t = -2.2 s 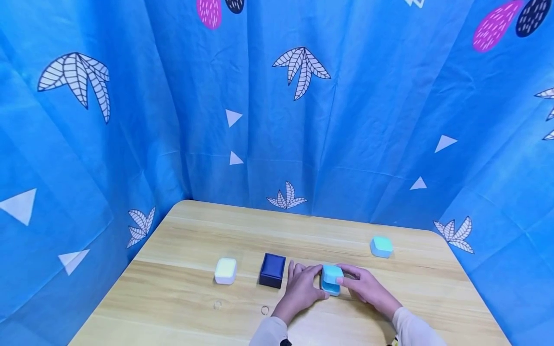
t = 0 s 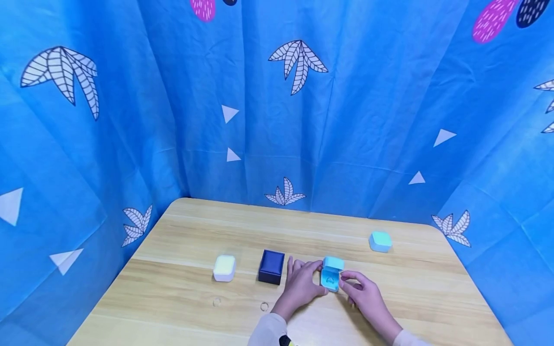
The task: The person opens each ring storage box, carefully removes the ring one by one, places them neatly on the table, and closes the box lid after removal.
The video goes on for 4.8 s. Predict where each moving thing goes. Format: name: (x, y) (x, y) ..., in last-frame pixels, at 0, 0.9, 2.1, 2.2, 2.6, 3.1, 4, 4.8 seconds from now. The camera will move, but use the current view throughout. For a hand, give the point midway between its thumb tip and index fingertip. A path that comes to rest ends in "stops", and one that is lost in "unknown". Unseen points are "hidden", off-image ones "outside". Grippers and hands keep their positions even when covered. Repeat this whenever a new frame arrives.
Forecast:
small metal ring: (330, 281) (329, 280) (329, 280) (329, 280) (330, 281) (333, 293) (328, 310) (328, 313)
right hand: (336, 280) (328, 280) (327, 280) (328, 280) (329, 281) (331, 296) (325, 312) (324, 312)

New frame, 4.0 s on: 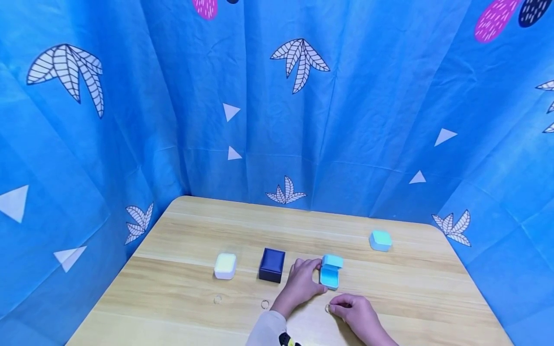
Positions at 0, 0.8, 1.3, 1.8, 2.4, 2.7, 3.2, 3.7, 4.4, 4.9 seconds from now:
right hand: (326, 309) (325, 310) (343, 266) (339, 256) (334, 262) (333, 263) (333, 264) (332, 271) stops

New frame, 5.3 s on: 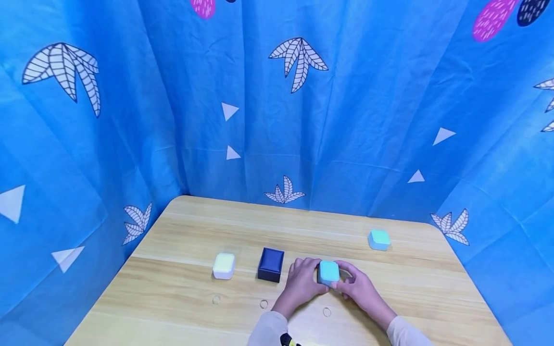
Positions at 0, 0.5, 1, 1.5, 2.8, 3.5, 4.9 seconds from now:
mint turquoise ring box: (379, 239) (379, 239) (379, 239) (379, 239) (381, 239) (381, 238) (385, 256)
left hand: (323, 276) (325, 274) (334, 264) (354, 255) (374, 242) (376, 239) (378, 258)
right hand: (330, 274) (331, 274) (342, 266) (364, 257) (390, 240) (384, 238) (385, 259)

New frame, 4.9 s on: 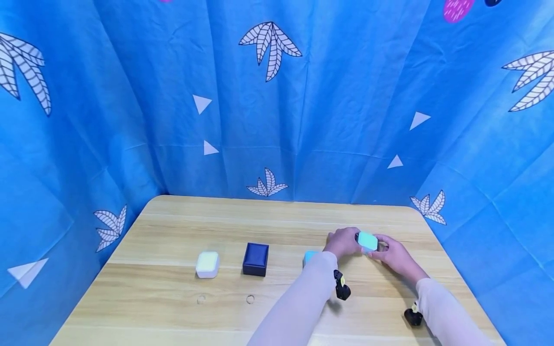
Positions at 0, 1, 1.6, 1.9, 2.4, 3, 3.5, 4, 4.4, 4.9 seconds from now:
mint turquoise ring box: (367, 243) (369, 257) (366, 261) (367, 263) (365, 263) (363, 266) (365, 268) stops
left hand: (361, 245) (363, 257) (357, 259) (360, 260) (358, 263) (349, 267) (354, 265) (358, 274) stops
right hand: (367, 246) (368, 263) (372, 270) (368, 268) (368, 266) (369, 270) stops

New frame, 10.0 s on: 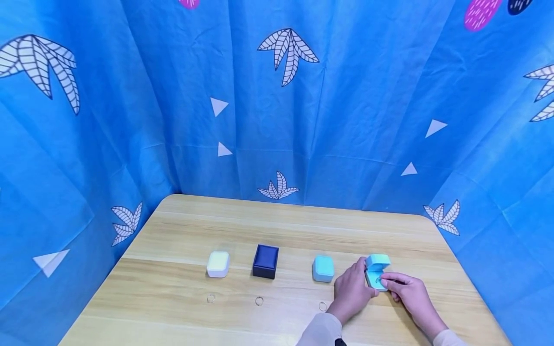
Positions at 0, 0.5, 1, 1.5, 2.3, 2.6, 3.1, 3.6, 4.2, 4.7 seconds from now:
small metal ring: (379, 281) (381, 279) (383, 283) (385, 307) stops
right hand: (378, 278) (379, 276) (381, 282) (384, 308) (383, 311) (383, 312) (398, 267) (383, 256) stops

